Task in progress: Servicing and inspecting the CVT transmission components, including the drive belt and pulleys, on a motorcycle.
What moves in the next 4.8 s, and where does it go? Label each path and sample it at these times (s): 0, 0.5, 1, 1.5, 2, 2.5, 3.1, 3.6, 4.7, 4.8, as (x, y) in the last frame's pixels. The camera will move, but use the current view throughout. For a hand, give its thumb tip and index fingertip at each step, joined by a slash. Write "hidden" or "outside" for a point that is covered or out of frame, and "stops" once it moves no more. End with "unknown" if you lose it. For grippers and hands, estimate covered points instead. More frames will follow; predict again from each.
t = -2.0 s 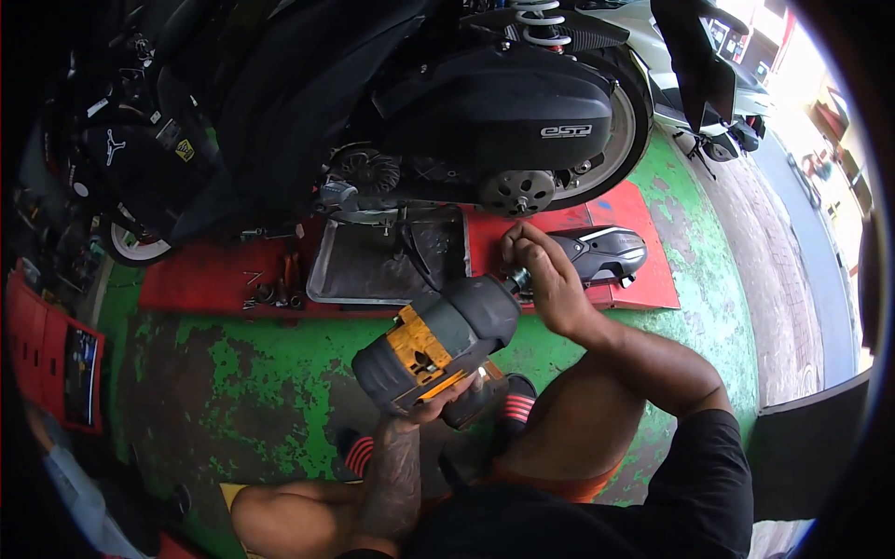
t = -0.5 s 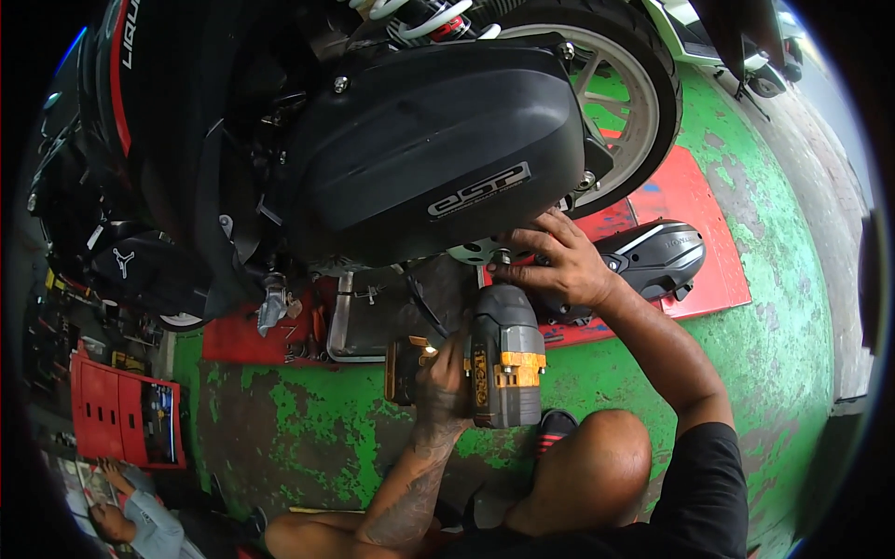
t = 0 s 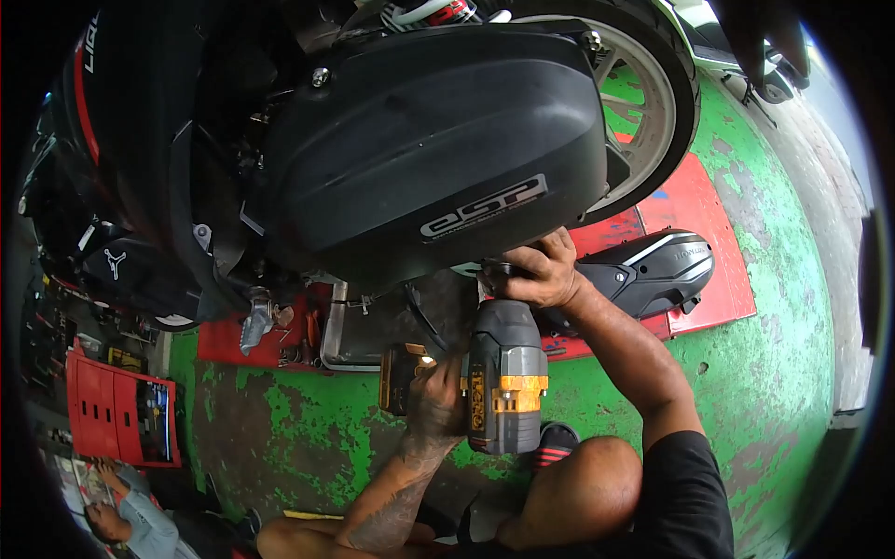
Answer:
black and yellow impact wrench: (501, 377) (506, 374) (500, 447) (434, 447) (444, 465) (429, 465) stops
round steel clutch bell: (475, 267) (475, 267) (475, 267) (475, 267) (475, 267) (475, 267) (475, 267) (475, 267) (490, 373) (492, 375)
chrome socket: (496, 273) (503, 266) (524, 290) (539, 307) (518, 299) (407, 374) (342, 350) (324, 355) stops
left hand: (483, 392)/(475, 342) (483, 375)/(472, 323) (516, 441)/(500, 398) (468, 459)/(486, 438) (484, 455)/(478, 427) (419, 424)/(400, 396) (347, 359)/(335, 347) (305, 375)/(305, 357) (329, 473)/(329, 442) (329, 472)/(328, 442)
right hand: (499, 277)/(512, 280) (506, 278)/(503, 269) (516, 364)/(507, 350) (524, 323)/(528, 318) (515, 315)/(511, 301) (390, 390)/(395, 371) (503, 355)/(511, 337) (572, 216)/(545, 221) (566, 348)/(514, 301) (568, 351)/(514, 300)

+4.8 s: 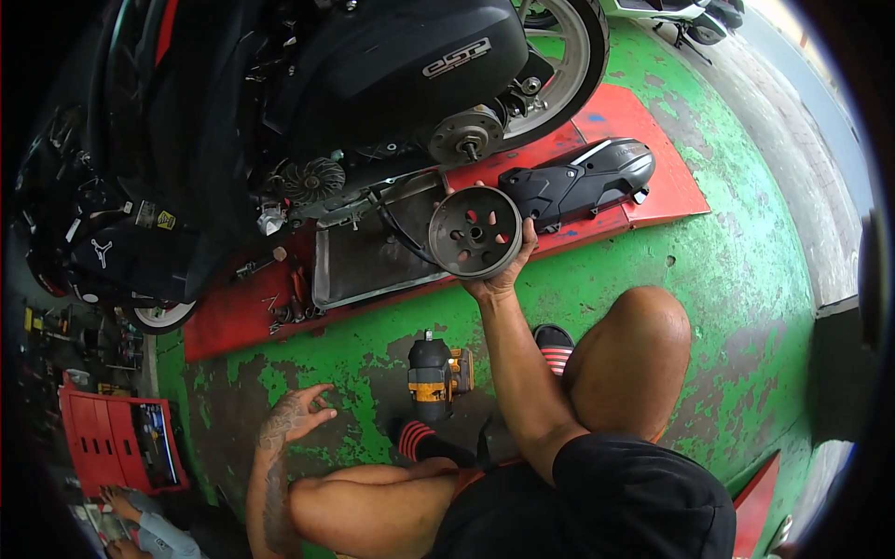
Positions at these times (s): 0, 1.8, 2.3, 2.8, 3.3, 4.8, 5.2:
round steel clutch bell: (475, 232) (482, 222) (492, 254) (535, 255) (541, 237) (536, 237) (529, 241)
slim metal rod tool: (496, 259) (496, 259) (496, 259) (496, 259) (496, 259) hidden (411, 300)
left hand: (335, 417)/(330, 388) (334, 417)/(329, 389) (336, 414)/(330, 384) (337, 414)/(333, 382) (325, 412)/(331, 386) (480, 267)/(482, 260) (378, 322)/(375, 307)
right hand: (534, 217)/(479, 186) (528, 217)/(495, 203) (527, 255)/(512, 244) (566, 264)/(553, 256) (575, 246)/(565, 237) (554, 249)/(554, 262) (544, 254)/(543, 265)

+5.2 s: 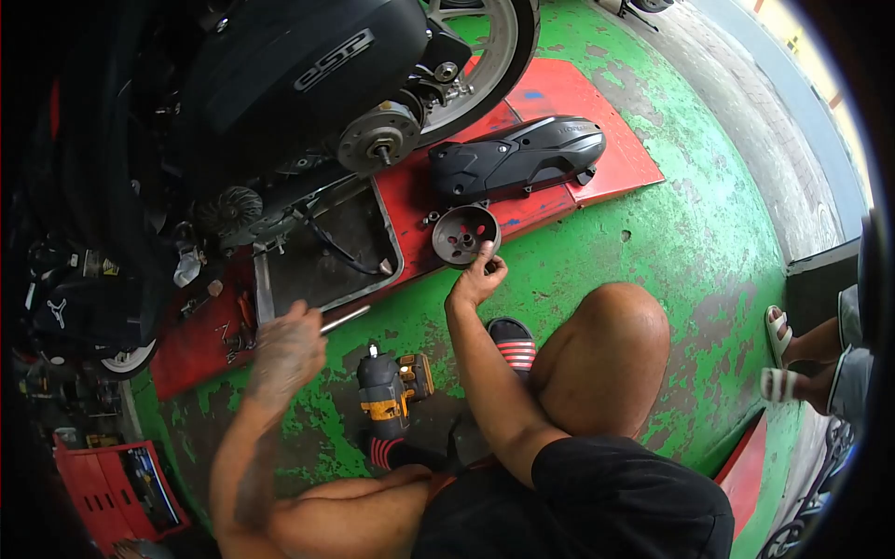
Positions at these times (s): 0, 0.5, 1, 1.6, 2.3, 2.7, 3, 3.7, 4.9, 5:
finned silver pulley plate: (229, 210) (229, 210) (229, 210) (229, 210) (229, 210) (229, 210) (231, 204) (234, 215) (320, 262) (300, 295)
slim metal rod tool: (344, 320) (243, 354) hidden hidden hidden hidden hidden hidden hidden hidden
left hand: (318, 346)/(311, 330) (242, 371)/(238, 376) (257, 331)/(249, 329) (243, 327)/(235, 322) (347, 465)/(346, 437) (320, 438)/(347, 412) (320, 436)/(329, 408) (311, 442)/(308, 416) (277, 423)/(265, 400) (270, 417)/(254, 391)
right hand: (486, 245)/(487, 256) (451, 296)/(454, 290) (461, 310)/(465, 301) (423, 282)/(425, 269) (420, 217)/(431, 215) (291, 233)/(292, 197) (245, 211)/(245, 179) (247, 215)/(245, 187) (321, 246)/(321, 231) (301, 277)/(300, 261)

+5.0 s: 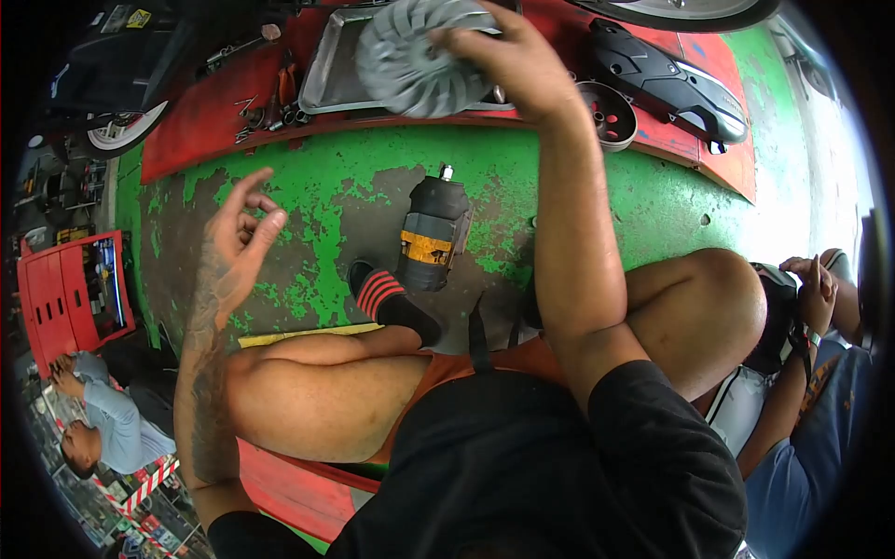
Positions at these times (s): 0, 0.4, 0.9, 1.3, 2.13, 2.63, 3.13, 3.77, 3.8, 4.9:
finned silver pulley plate: (427, 56) (231, 148) (235, 166) (229, 173) (258, 162) (276, 150) (248, 159) (258, 216) (258, 216) (668, 136)
small steel nut: (513, 221) (516, 210) (518, 202) (519, 198) hidden hidden hidden hidden hidden hidden
left hand: (278, 214)/(269, 172) (208, 165)/(218, 136) (211, 179)/(224, 148) (209, 185)/(221, 159) (234, 173)/(237, 137) (262, 166)/(260, 126) (241, 197)/(208, 153) (227, 253)/(214, 254) (229, 252)/(219, 252) (194, 165)/(213, 120)
right hand: (437, 39)/(432, 27) (335, 105)/(339, 111) (514, 213)/(520, 206) (521, 202)/(516, 200) (487, 30)/outside (490, 34)/outside (319, 98)/(283, 139) (285, 109)/(262, 120) (288, 104)/(263, 118) (675, 144)/(669, 148)

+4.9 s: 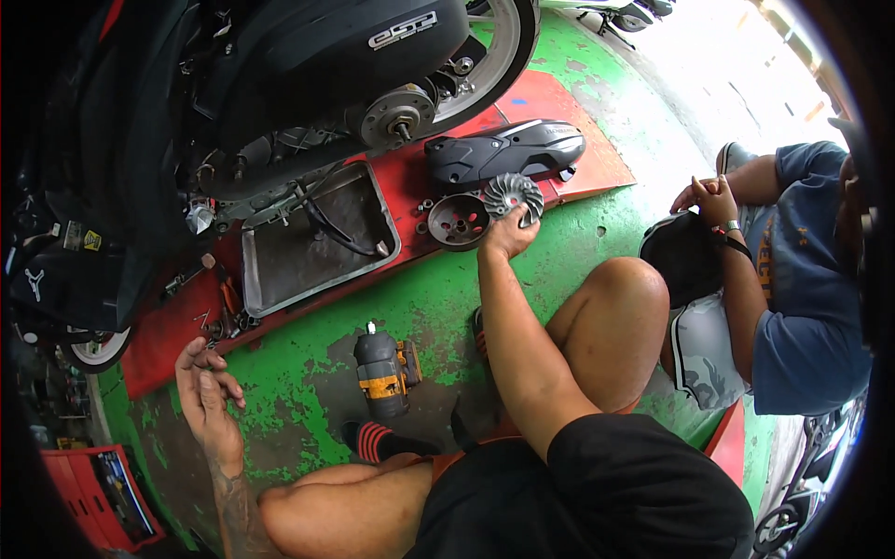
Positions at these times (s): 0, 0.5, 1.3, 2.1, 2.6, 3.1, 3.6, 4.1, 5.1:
black toothed drive belt: (294, 168) (294, 168) (294, 168) (294, 168) (294, 168) (294, 168) (284, 166) (295, 165) (307, 199)
left hand: (199, 375)/(198, 343) (203, 386)/(200, 361) (220, 382)/(211, 357) (237, 385)/(210, 342) (200, 403)/(155, 345) (239, 374)/(218, 339) (218, 187)/(229, 190) (225, 170)/(238, 169) (242, 193)/(251, 209)
right hand: (522, 201)/(522, 206) (510, 207)/(514, 221) (428, 188)/(425, 180) (328, 241)/(309, 253) (258, 273)/(194, 310) (361, 203)/(311, 262) (353, 146)/(427, 116) (356, 143)/(428, 99) (366, 166)/(427, 113)

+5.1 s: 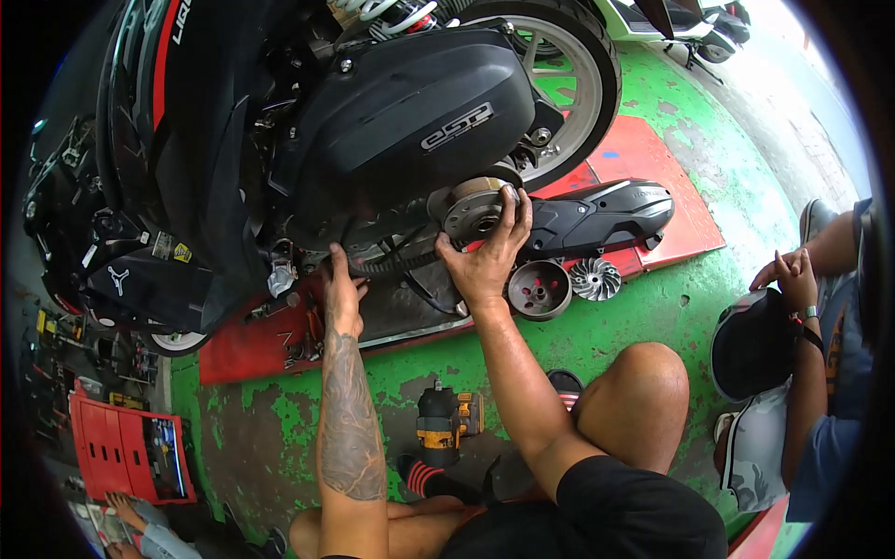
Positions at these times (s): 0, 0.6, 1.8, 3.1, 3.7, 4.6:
black toothed drive belt: (392, 261) (421, 249) (432, 271) (542, 352) (542, 345) (527, 359)
left hand: (331, 244)/(342, 253) (409, 212)/(388, 197) (423, 214)/(415, 193) (495, 380)/(490, 347) (496, 375)/(486, 343) (487, 386)/(475, 354)
right hand: (451, 234)/(509, 187) (459, 244)/(487, 189) (459, 253)/(487, 199) (452, 242)/(503, 193) unknown

